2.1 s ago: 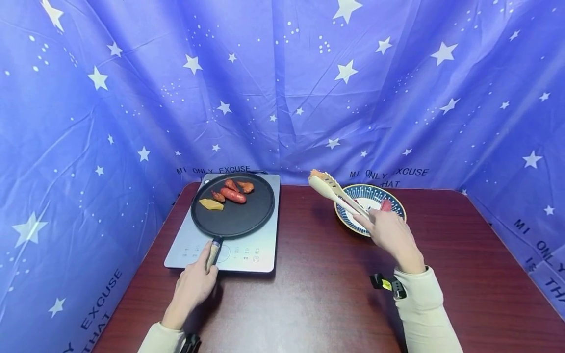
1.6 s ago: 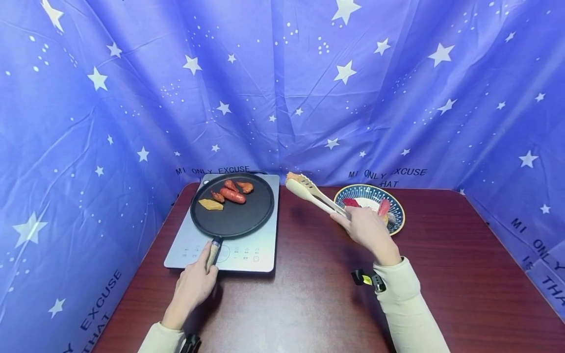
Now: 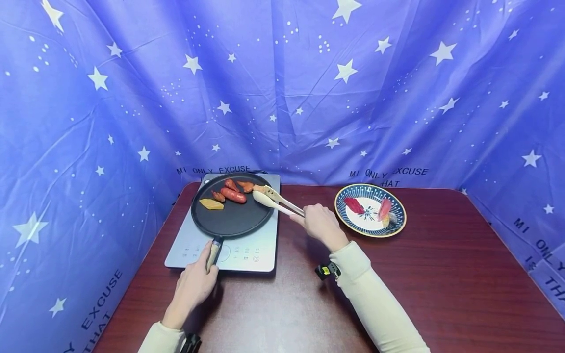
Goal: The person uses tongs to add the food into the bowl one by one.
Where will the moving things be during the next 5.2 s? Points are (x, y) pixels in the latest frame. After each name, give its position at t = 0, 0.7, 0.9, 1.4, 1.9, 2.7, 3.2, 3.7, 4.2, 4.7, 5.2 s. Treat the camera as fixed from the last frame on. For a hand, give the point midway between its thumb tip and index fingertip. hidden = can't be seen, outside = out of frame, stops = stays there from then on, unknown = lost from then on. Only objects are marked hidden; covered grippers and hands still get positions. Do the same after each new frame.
cream kitchen tongs: (279, 202) (276, 197) (275, 195) (273, 195) (271, 195) (268, 194) stops
golden fried chicken drumstick: (260, 189) (259, 185) (259, 185) (257, 184) (256, 183) (253, 182) (252, 183) stops
right hand: (306, 220) (301, 214) (299, 213) (296, 211) (294, 209) stops

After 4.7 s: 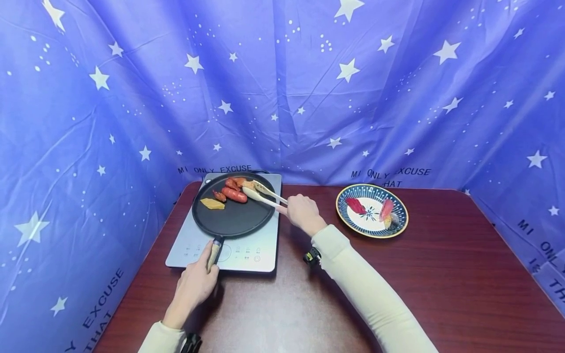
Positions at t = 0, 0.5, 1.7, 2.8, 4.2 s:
cream kitchen tongs: (267, 196) (267, 196) (304, 197) (363, 210) (373, 217)
right hand: (291, 211) (292, 211) (329, 216) (396, 232) (398, 236)

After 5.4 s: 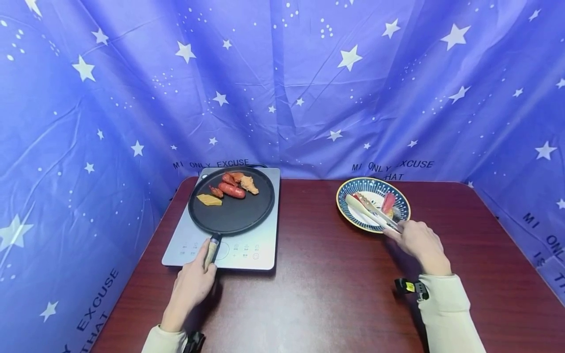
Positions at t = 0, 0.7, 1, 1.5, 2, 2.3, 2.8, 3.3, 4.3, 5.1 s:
cream kitchen tongs: (374, 213) (374, 213) (374, 213) (374, 210) (375, 206) (375, 205) (365, 203) (342, 200) (296, 200) (273, 213)
dark red meat slice: (358, 199) (358, 199) (358, 198) hidden hidden hidden hidden (326, 182) (275, 187) (254, 201)
right hand: (401, 237) (401, 237) (405, 236) (405, 234) (408, 233) (408, 231) (399, 228) (378, 225) (331, 223) (306, 230)

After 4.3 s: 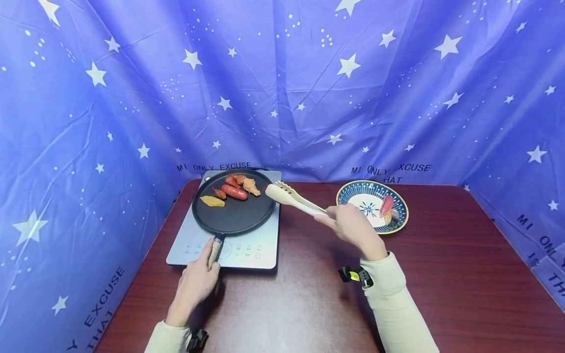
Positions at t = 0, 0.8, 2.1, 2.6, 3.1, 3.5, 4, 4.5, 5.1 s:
cream kitchen tongs: (298, 200) (276, 213) (265, 218) (261, 218) (255, 218) (252, 217) (252, 214) (250, 212) (249, 210)
dark red meat slice: (277, 187) (257, 201) (248, 209) (244, 210) (239, 210) (237, 208) (237, 205) stops
right hand: (331, 223) (307, 230) (294, 231) (291, 233) (286, 233) (283, 232) (281, 230) (279, 227) (278, 225)

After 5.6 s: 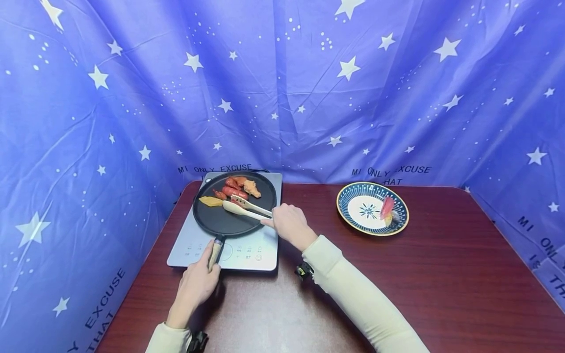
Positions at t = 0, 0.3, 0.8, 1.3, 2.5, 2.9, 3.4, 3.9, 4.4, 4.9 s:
cream kitchen tongs: (248, 209) (248, 209) (250, 203) (275, 198) (364, 203) (381, 208) (400, 212) (407, 217) (393, 217) (397, 219)
pink striped pork slice: (387, 208) (387, 208) (387, 208) (387, 208) (387, 208) (387, 208) (387, 208) (387, 208) (379, 204) (376, 203)
right hand: (277, 224) (276, 224) (281, 219) (306, 215) (392, 226) (407, 232) (426, 237) (433, 241) (420, 241) (424, 241)

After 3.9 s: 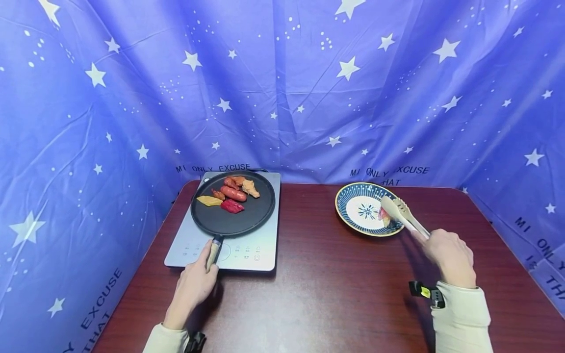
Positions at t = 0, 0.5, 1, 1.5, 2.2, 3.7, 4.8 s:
cream kitchen tongs: (405, 218) (391, 217) (396, 219) (387, 218) (376, 220) (374, 210) (362, 203)
pink striped pork slice: (384, 213) (379, 205) (375, 204) (371, 204) (361, 207) (358, 194) (340, 185)
right hand: (431, 241) (418, 241) (422, 241) (410, 240) (402, 243) (406, 235) (394, 229)

